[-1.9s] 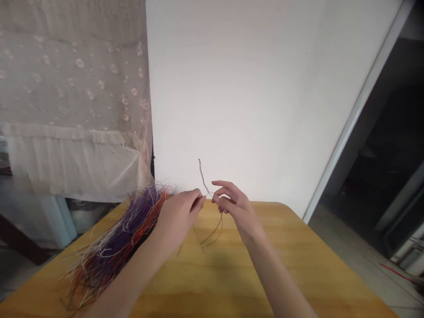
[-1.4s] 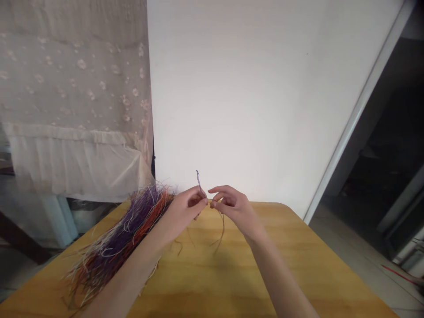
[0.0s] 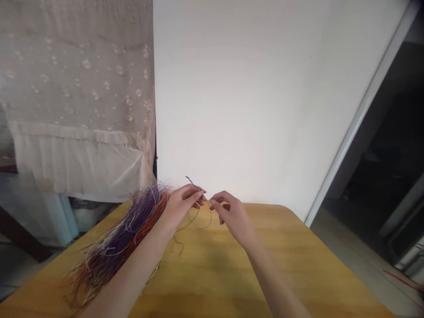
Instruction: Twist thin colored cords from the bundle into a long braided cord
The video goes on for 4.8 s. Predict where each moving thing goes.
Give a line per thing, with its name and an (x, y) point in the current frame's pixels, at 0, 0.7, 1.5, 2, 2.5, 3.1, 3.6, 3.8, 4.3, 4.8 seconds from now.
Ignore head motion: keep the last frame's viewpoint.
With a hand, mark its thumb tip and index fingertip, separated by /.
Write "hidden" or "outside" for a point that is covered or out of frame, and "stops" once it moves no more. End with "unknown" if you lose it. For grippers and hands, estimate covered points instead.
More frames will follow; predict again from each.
thin purple braided cord: (200, 191) (206, 197) (212, 195) (229, 187) (225, 189) (211, 189) (212, 190) (211, 192) (208, 195) (206, 196)
left hand: (206, 191)/(205, 193) (209, 197)/(207, 193) (206, 201)/(208, 207) (214, 222)/(220, 231) unknown
right hand: (213, 200)/(211, 204) (217, 197)/(218, 202) (213, 198)/(214, 204) (229, 191)/(227, 195) (226, 191)/(224, 195) (214, 196)/(213, 192) (214, 201)/(213, 192) (218, 198)/(218, 190) (215, 202)/(217, 196) (221, 196)/(221, 203)

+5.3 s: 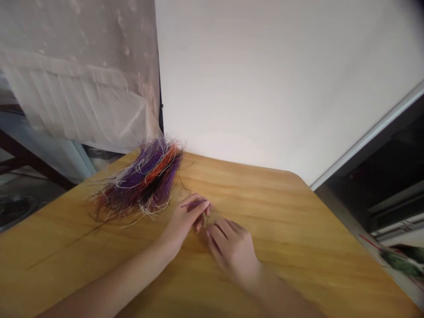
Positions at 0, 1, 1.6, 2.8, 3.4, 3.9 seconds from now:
thin purple braided cord: (204, 205) (215, 217) (205, 215) (209, 217) (219, 210) (231, 204)
left hand: (211, 200)/(207, 208) (217, 214)/(212, 221) (216, 215)/(213, 220) (211, 225)/(209, 229) (213, 224)/(212, 233) (222, 274)/(222, 290)
right hand: (211, 230)/(207, 237) (217, 221)/(218, 237) (216, 221)/(215, 235) (214, 219)/(215, 231) (219, 214)/(221, 225) (232, 205)/(229, 214)

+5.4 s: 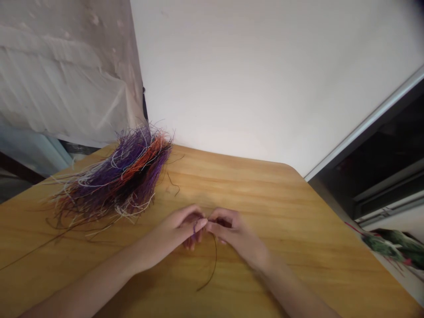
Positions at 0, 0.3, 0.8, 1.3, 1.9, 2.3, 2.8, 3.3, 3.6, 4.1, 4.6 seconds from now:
thin purple braided cord: (199, 222) (195, 222) (189, 213) (185, 202) (192, 208) (194, 211) (200, 205) (202, 215) (203, 213) (217, 211) (219, 210)
left hand: (208, 218)/(204, 227) (207, 219)/(199, 227) (204, 207)/(193, 217) (197, 199)/(193, 207) (207, 211)/(200, 217) (207, 214)/(201, 220) (206, 215)/(201, 220) (207, 219)/(202, 225) (201, 211)/(202, 217) (213, 241)/(213, 249) (220, 248)/(217, 249)
right hand: (205, 224)/(207, 230) (205, 221)/(207, 227) (193, 242)/(189, 251) (199, 248)/(205, 268) (207, 221)/(206, 232) (212, 220)/(212, 231) (212, 215)/(212, 226) (209, 215)/(211, 224) (210, 215)/(213, 225) (220, 206)/(218, 216) (220, 205)/(219, 214)

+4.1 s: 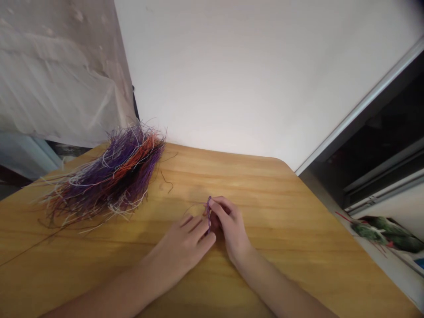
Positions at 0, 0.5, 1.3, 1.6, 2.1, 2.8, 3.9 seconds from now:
thin purple braided cord: (209, 205) (211, 203) (196, 203) (197, 203) (196, 217) (198, 213) (186, 206)
left hand: (206, 232)/(205, 240) (211, 237)/(209, 239) (189, 208)/(194, 214) (190, 206)/(194, 215) (198, 210)/(197, 217) (199, 209)/(195, 220) (196, 202)/(191, 211)
right hand: (211, 200)/(210, 209) (211, 199)/(211, 207) (198, 210)/(202, 218) (203, 206)/(209, 215) (202, 213)/(204, 221) (208, 206)/(204, 210) (201, 221)/(197, 229)

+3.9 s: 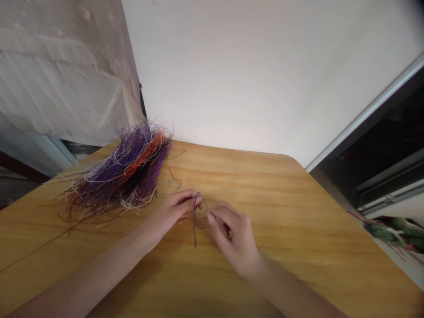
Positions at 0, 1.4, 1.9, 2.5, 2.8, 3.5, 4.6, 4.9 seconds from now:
thin purple braided cord: (195, 203) (206, 212) (218, 210) (211, 208) (205, 206) (212, 207) (194, 202) (189, 203)
left hand: (205, 199)/(200, 208) (203, 206)/(202, 211) (208, 221)/(212, 225) (207, 204)/(209, 209) (203, 211)/(201, 216) (205, 204)/(203, 210) (198, 189)/(193, 198) (201, 191)/(191, 202)
right hand: (210, 218)/(206, 226) (213, 205)/(214, 211) (218, 200)/(218, 207) (215, 200)/(215, 208) (210, 205)/(209, 209) (214, 203)/(216, 209) (206, 218)/(202, 223) (205, 223)/(207, 235)

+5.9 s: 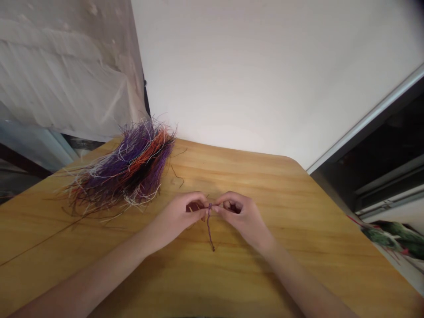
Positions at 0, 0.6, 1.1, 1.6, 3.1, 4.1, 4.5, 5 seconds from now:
thin purple braided cord: (209, 212) (217, 200) (221, 206) (219, 205) (198, 202) (206, 196) (199, 196) (192, 189)
left hand: (212, 209)/(209, 214) (209, 209)/(212, 212) (207, 218)/(216, 219) (208, 203)/(212, 206) (192, 179)/(198, 199) (210, 201)/(209, 206) (208, 199)/(206, 207) (206, 192)/(202, 200)
right hand: (214, 205)/(216, 209) (219, 199)/(220, 204) (221, 197)/(225, 202) (220, 196)/(221, 200) (210, 213)/(214, 201) (219, 205)/(222, 194) (218, 203)/(218, 202) (201, 228)/(198, 235)

